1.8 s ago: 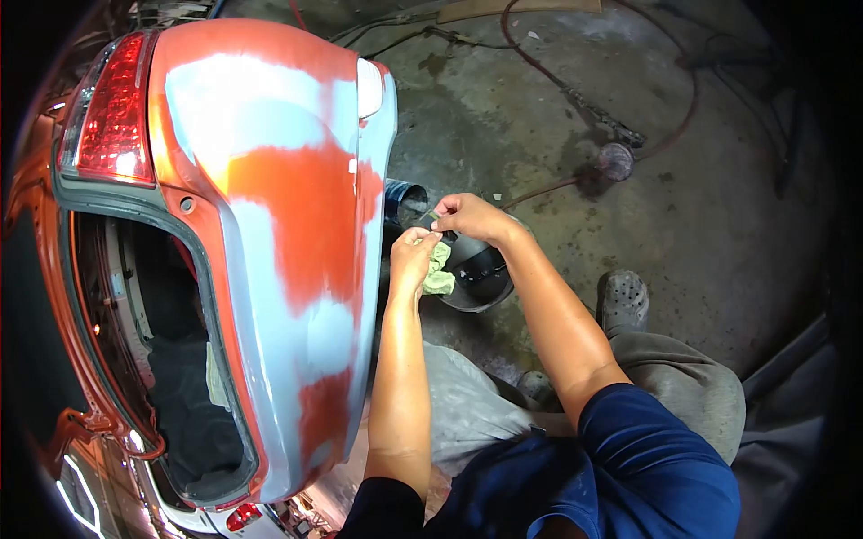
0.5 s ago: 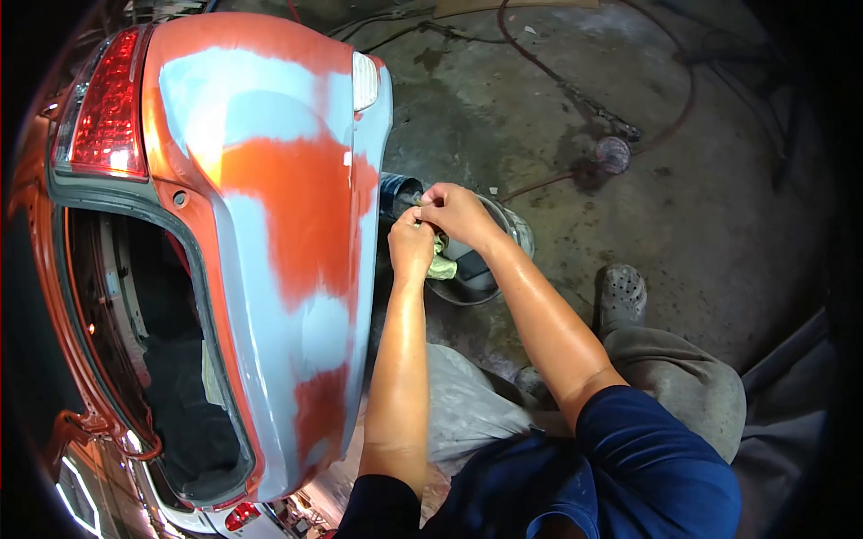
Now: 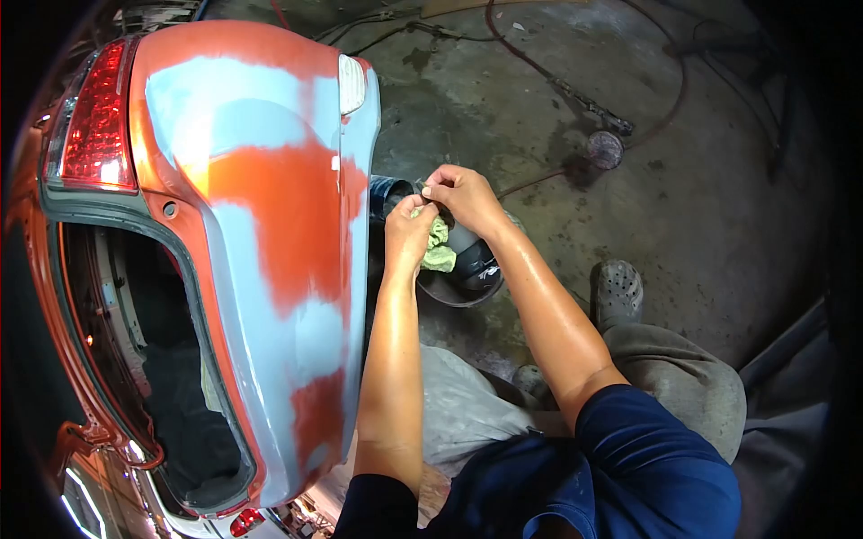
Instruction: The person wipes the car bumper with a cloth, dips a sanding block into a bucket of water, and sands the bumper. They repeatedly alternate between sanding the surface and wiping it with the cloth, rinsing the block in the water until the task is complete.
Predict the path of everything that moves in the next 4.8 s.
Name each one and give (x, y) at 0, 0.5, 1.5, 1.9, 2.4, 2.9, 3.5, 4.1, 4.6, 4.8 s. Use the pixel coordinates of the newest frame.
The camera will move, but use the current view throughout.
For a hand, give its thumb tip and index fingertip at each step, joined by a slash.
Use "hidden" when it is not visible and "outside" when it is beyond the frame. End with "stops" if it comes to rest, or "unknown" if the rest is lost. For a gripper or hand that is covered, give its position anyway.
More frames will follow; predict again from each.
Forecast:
light green cloth: (438, 247) (333, 186) (135, 106) (143, 108) (147, 103) stops
small dark piece of sandpaper: (423, 197) (524, 193) (337, 141) (337, 162) (336, 152) (340, 145) (335, 164) stops
left hand: (434, 204)/(437, 204) (319, 136)/(317, 115) (168, 92)/(154, 77) (167, 90)/(156, 82) (172, 86)/(162, 76) stops
right hand: (428, 190)/(431, 191) (527, 191)/(531, 189) (336, 147)/(346, 152) (338, 165)/(346, 170) (337, 158)/(347, 161) (341, 154)/(350, 159) (337, 168)/(345, 172) (337, 159)/(346, 164) stops

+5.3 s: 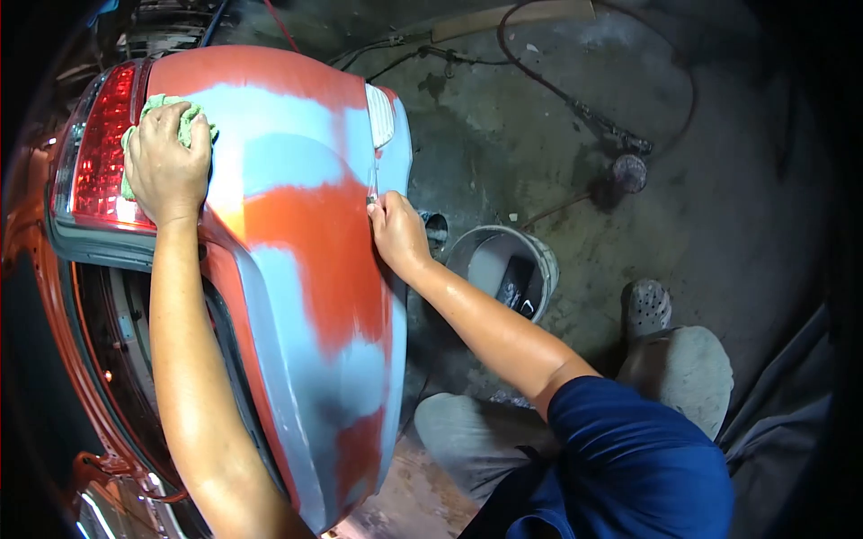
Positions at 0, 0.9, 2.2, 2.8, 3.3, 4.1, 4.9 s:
light green cloth: (169, 131) hidden (461, 232) (476, 224) (476, 249) (173, 125) (170, 132)
small dark piece of sandpaper: (372, 199) (446, 169) (472, 156) (477, 158) (483, 170) (398, 207) (377, 202)
left hand: (198, 116)/(184, 104) (200, 117)/(188, 112) (448, 157)/(444, 152) (468, 173)/(464, 170) (452, 178)/(451, 177) (198, 115)/(193, 110) (198, 111)/(187, 106)
right hand: (374, 202)/(382, 209) (438, 178)/(443, 175) (488, 144)/(484, 143) (488, 153)/(491, 152) (478, 172)/(476, 175) (393, 210)/(402, 216) (375, 199)/(384, 207)

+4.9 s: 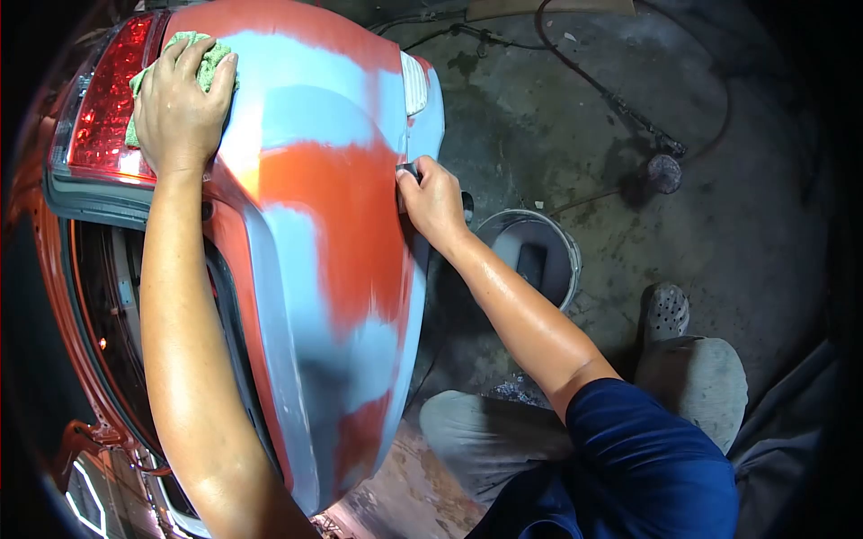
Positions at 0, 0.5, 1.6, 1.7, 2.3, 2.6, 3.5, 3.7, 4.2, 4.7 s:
small dark piece of sandpaper: (407, 171) (409, 172) (414, 164) (410, 170) (412, 158) (411, 159) (409, 171) (412, 144) (410, 174) (411, 160)
right hand: (405, 167)/(414, 177) (406, 172)/(416, 180) (411, 164)/(421, 171) (408, 170)/(419, 174) (411, 163)/(421, 167) (411, 162)/(421, 166) (407, 169)/(420, 174) (410, 147)/(420, 150) (410, 178)/(420, 180) (407, 163)/(416, 164)

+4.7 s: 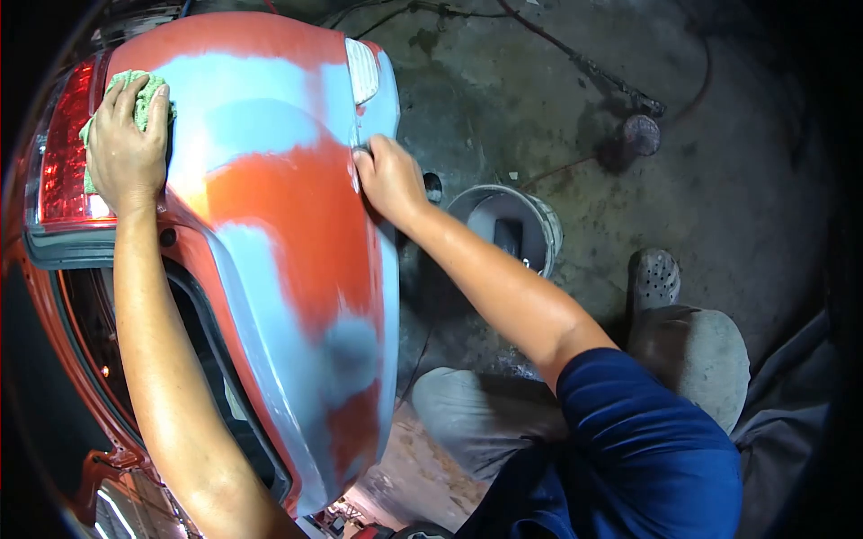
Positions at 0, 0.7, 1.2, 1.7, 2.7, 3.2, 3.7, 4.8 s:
small dark piece of sandpaper: (361, 151) (373, 168) (361, 172) (360, 183) (354, 175) (356, 182) (370, 202) (373, 178)
left hand: (149, 96)/(132, 90) (156, 97)/(140, 78) (153, 94)/(138, 80) (153, 86)/(142, 81) (145, 93)/(131, 82) (155, 80)/(146, 78) (156, 89)/(144, 77) (152, 95)/(139, 77)
right hand: (358, 155)/(368, 154) (378, 183)/(381, 157) (376, 196)/(368, 157) (378, 206)/(369, 163) (369, 188)/(368, 154) (368, 198)/(370, 169) (386, 214)/(389, 178) (364, 175)/(372, 183)

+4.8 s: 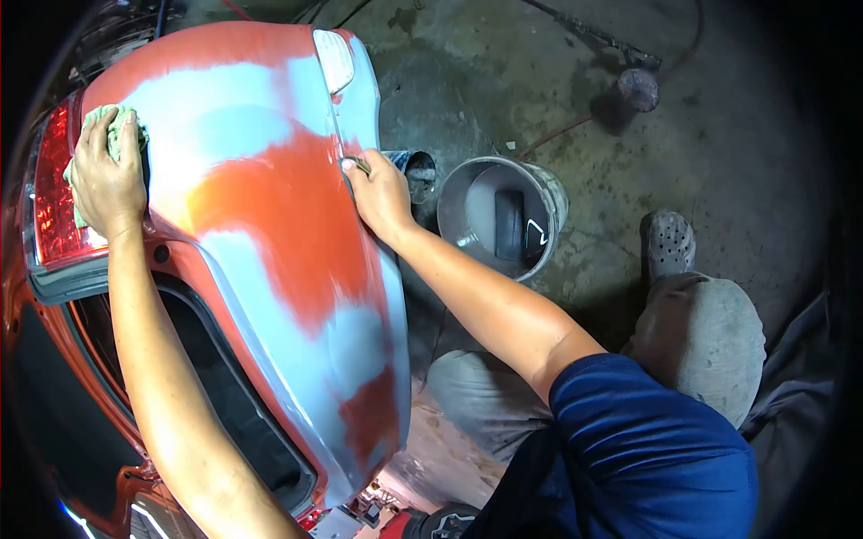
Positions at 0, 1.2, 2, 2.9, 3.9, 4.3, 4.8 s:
light green cloth: (108, 146) (106, 146) (106, 144) (107, 145) (105, 140) (103, 143) (298, 189)
small dark piece of sandpaper: (356, 164) (347, 134) (353, 159) (338, 132) hidden hidden hidden
black sanding block: (508, 225) (508, 225) (508, 225) (508, 225) hidden hidden (477, 212)
left hand: (120, 126)/(105, 114) (122, 120)/(114, 112) (118, 122)/(110, 110) (123, 120)/(110, 112) (114, 113)/(100, 110) (108, 118)/(98, 116) (238, 143)/(248, 133)
right hand: (346, 163)/(356, 170) (340, 135)/(352, 141) (347, 153)/(355, 158) (330, 139)/(348, 133) (490, 222)/(489, 217) (481, 214)/(479, 211) (484, 190)/(481, 187)

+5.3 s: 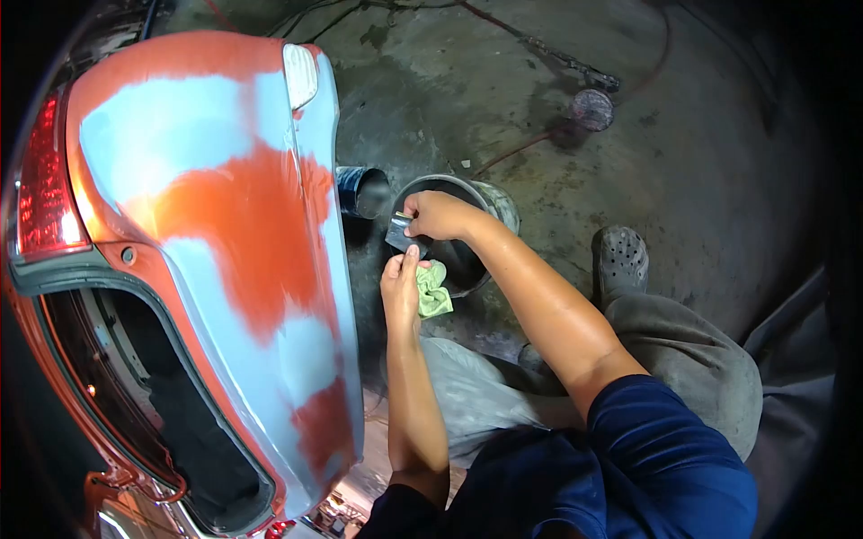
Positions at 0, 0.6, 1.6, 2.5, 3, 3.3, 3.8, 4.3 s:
light green cloth: (431, 288) (429, 287) (417, 279) (397, 196) (101, 160) hidden (39, 158) (40, 154)
black sanding block: (406, 234) (418, 235) (410, 231) (412, 142) (476, 123) (385, 117) (352, 101) (352, 122)
left hand: (418, 252)/(424, 255) (418, 255)/(407, 241) (392, 244)/(398, 243) (375, 135)/(386, 136) (76, 119)/(79, 127) unknown
right hand: (407, 235)/(411, 222) (422, 229)/(423, 224) (422, 236)/(407, 225) (399, 151)/(394, 122) (455, 113)/(473, 99) (371, 107)/(389, 99) (345, 90)/(366, 82) (346, 110)/(370, 97)

